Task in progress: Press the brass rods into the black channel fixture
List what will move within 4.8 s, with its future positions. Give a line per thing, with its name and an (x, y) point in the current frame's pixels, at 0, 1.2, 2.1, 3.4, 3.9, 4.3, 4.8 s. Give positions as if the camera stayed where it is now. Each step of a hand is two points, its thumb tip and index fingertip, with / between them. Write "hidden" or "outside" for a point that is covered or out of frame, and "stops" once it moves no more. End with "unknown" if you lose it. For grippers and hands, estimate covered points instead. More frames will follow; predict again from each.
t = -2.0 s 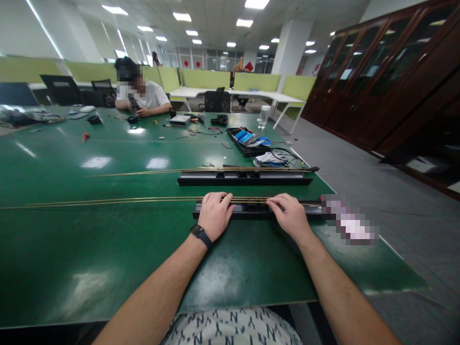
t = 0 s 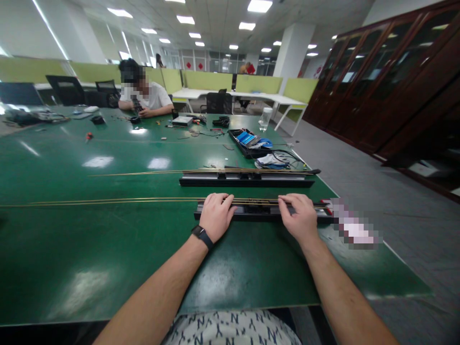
right hand: (281, 202)/(279, 199) (275, 206)/(272, 206) (275, 207)/(268, 203) stops

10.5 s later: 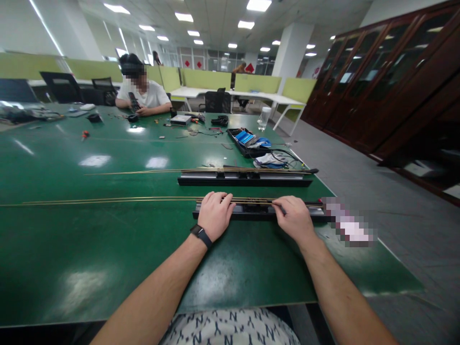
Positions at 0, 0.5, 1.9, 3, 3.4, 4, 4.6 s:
long thin brass rod: (299, 203) (297, 203) (294, 203) (293, 203) (291, 203) stops

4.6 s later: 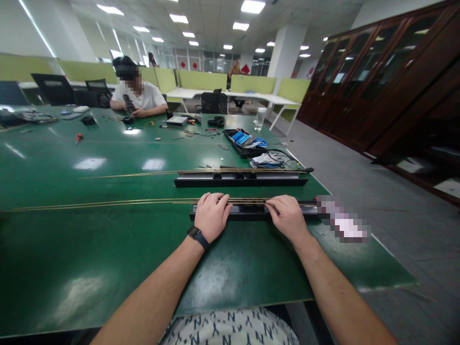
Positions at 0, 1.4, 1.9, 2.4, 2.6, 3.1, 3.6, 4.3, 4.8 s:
long thin brass rod: (285, 202) (283, 202) (283, 202) (280, 202) (279, 202) (275, 201) (273, 202) stops

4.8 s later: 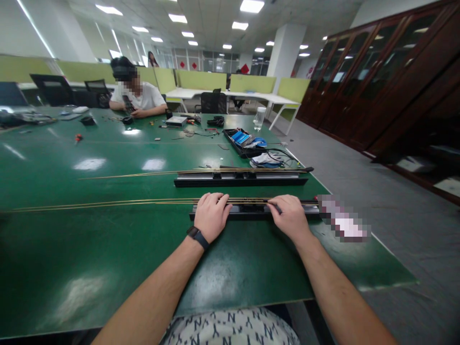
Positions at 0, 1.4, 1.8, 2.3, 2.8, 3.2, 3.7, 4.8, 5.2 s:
long thin brass rod: (271, 201) (270, 202) (270, 201) (272, 201) (273, 201) (278, 201) (281, 201) (285, 201) (289, 202)

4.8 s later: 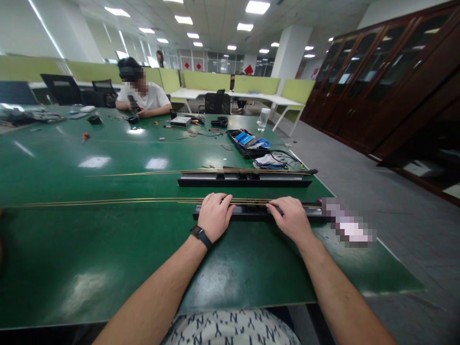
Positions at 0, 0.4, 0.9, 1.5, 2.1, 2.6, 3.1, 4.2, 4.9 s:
long thin brass rod: (289, 203) (293, 204) (294, 204) (297, 204) (301, 204) (302, 204) (304, 204) (307, 204) (308, 205)

